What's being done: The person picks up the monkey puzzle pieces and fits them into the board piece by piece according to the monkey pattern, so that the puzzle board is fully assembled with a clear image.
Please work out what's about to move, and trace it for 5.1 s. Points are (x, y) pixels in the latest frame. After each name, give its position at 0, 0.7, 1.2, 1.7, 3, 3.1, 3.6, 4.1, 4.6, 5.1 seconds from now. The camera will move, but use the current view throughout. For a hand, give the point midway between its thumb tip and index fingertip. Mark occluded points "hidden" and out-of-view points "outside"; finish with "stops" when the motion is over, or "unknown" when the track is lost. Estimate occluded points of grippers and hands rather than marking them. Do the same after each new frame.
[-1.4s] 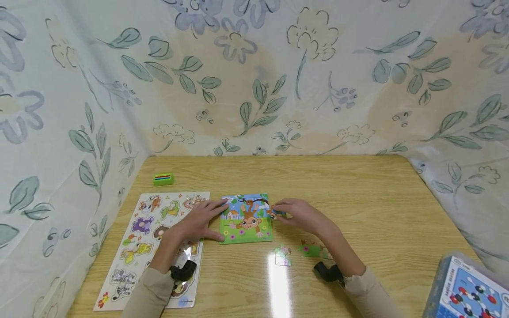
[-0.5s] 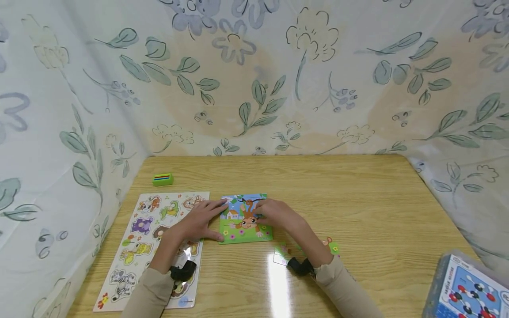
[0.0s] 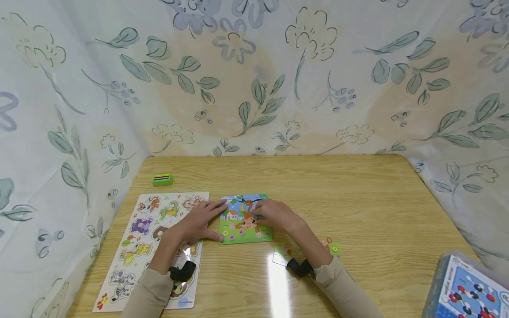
green puzzle piece with yellow and pink flowers: (280, 256) (280, 256) (280, 256) (280, 256) (279, 257) (279, 257) (283, 258) (286, 257) (288, 253) (289, 251)
right hand: (257, 224) (257, 227) (256, 228) (256, 225) (285, 260) (286, 260) (291, 255) (292, 252) (295, 253) (297, 253)

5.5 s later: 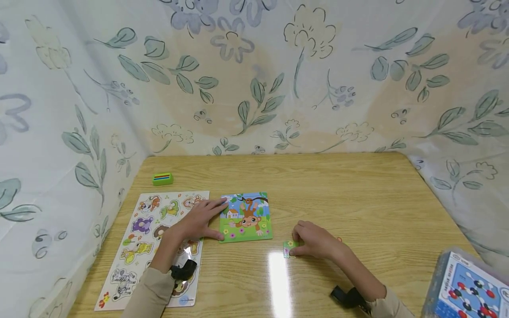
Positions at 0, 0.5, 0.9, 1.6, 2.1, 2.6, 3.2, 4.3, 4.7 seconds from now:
green puzzle piece with yellow and pink flowers: (289, 248) (290, 249) (291, 250) (291, 248) (292, 250) (276, 239) (250, 219) (230, 230) (229, 232)
right hand: (296, 251) (296, 251) (299, 254) (294, 250) (297, 254) (279, 236) (254, 218) (232, 236) (232, 239)

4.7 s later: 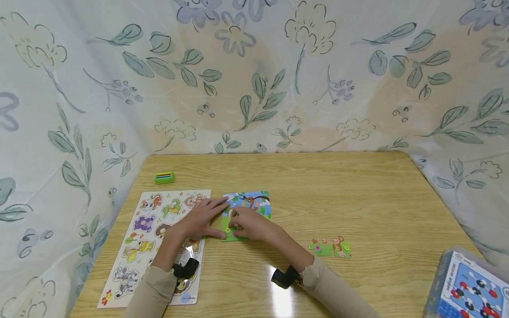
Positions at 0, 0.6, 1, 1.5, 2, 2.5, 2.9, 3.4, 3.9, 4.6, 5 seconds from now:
green puzzle piece with monkey chin and pink flower: (321, 248) (321, 248) (321, 248) (321, 248) (321, 248) (321, 248) (321, 248) (315, 246) (316, 247) (314, 239) (313, 238)
right hand: (232, 234) (232, 232) (233, 230) (233, 231) (231, 239) (232, 236) (269, 221) (310, 245) (318, 248) (315, 245) (314, 244)

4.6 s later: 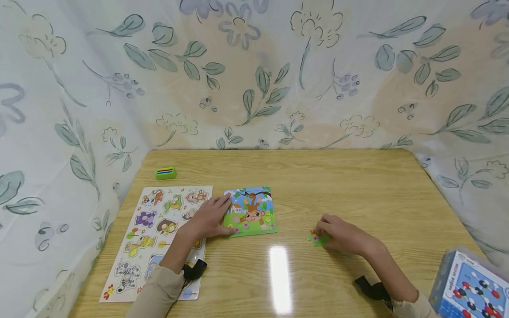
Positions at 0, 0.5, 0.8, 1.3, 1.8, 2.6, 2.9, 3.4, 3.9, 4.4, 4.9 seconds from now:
green puzzle piece with monkey chin and pink flower: (319, 238) (319, 236) (319, 236) (319, 237) (301, 232) (263, 224) (254, 224) (247, 224) stops
right hand: (322, 244) (322, 244) (323, 243) (323, 244) (303, 238) (265, 230) (257, 227) (246, 228) (245, 229) (246, 230) (257, 239)

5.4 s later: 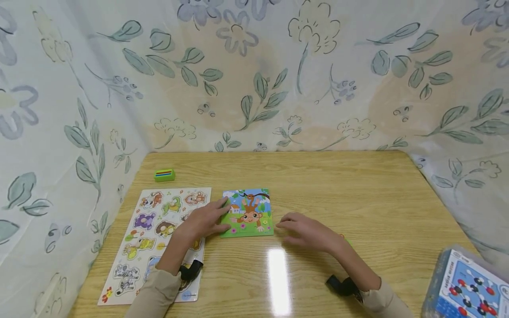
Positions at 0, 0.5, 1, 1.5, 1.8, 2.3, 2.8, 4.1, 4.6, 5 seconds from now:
green puzzle piece with monkey paw and yellow flower: (344, 238) (344, 238) (344, 238) (344, 242) (343, 242) (339, 247) (336, 244) (322, 227) (266, 222) (261, 225)
right hand: (282, 235) (309, 229) (334, 236) (336, 238) (340, 245) (338, 248) (334, 246) (320, 230) (272, 225) (259, 228)

